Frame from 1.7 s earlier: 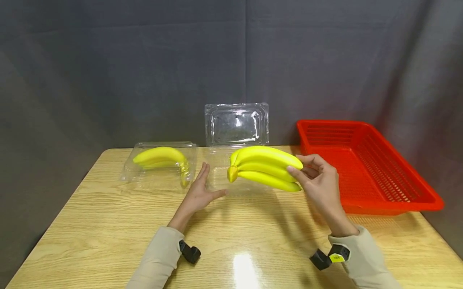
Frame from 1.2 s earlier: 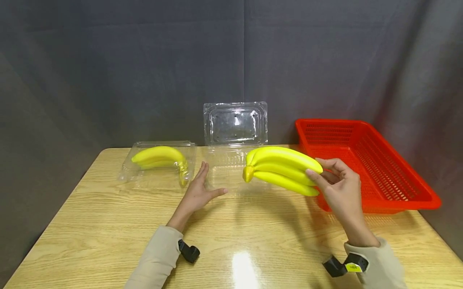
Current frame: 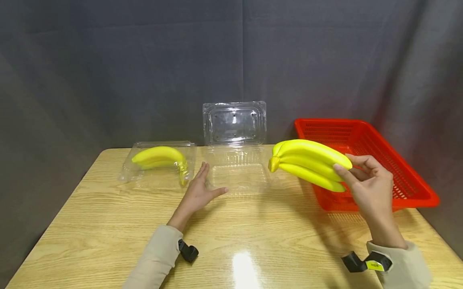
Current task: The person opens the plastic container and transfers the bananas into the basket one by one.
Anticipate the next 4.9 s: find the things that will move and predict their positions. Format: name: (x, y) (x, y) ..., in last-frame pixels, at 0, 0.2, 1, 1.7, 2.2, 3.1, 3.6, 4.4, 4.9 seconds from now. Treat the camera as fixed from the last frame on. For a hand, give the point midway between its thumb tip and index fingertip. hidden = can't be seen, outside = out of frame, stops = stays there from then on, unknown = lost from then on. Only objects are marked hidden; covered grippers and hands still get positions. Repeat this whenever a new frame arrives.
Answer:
bunch of yellow bananas: (311, 164) (315, 164) (333, 163) (345, 162) (349, 163) (354, 166) (355, 169) (353, 169) (351, 170)
right hand: (333, 162) (336, 162) (355, 163) (367, 163) (371, 164) (374, 165) (373, 167) (369, 167) (367, 167)

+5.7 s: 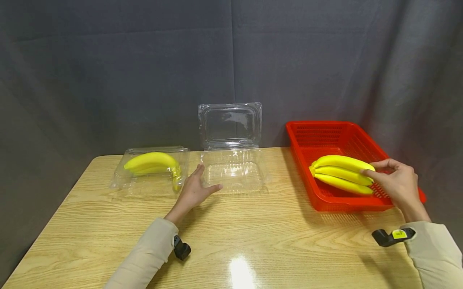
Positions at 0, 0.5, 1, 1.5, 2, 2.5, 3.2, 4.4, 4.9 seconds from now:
right hand: (359, 168) (358, 169) (355, 172) (355, 176) (356, 180) (354, 176) (355, 175) (351, 177) (352, 171)

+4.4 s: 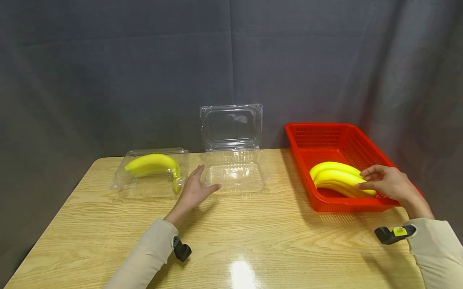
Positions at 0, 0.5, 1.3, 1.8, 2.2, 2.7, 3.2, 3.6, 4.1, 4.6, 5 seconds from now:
left hand: (214, 172) (214, 171) (212, 172) (205, 174) (196, 175) (181, 175) (171, 175) (161, 176) (152, 178) (143, 179) (139, 179)
right hand: (351, 178) (351, 171) (342, 154) (332, 152) (321, 150) (301, 150) (281, 150) (271, 150) (255, 151) (237, 156) (228, 159)

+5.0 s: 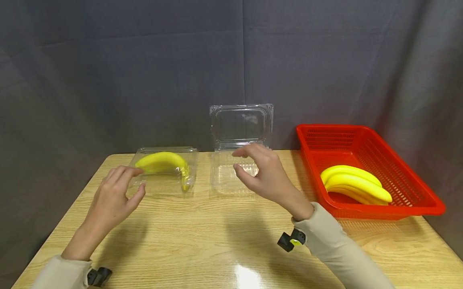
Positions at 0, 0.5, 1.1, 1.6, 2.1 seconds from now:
left hand: (148, 177) (143, 178) (140, 178) (138, 181) (134, 182)
right hand: (236, 159) (230, 163) (221, 166) (214, 165) (207, 167)

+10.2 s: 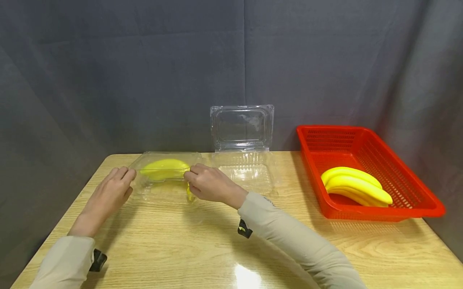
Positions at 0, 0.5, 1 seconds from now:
right hand: (195, 180) (196, 174) (195, 169)

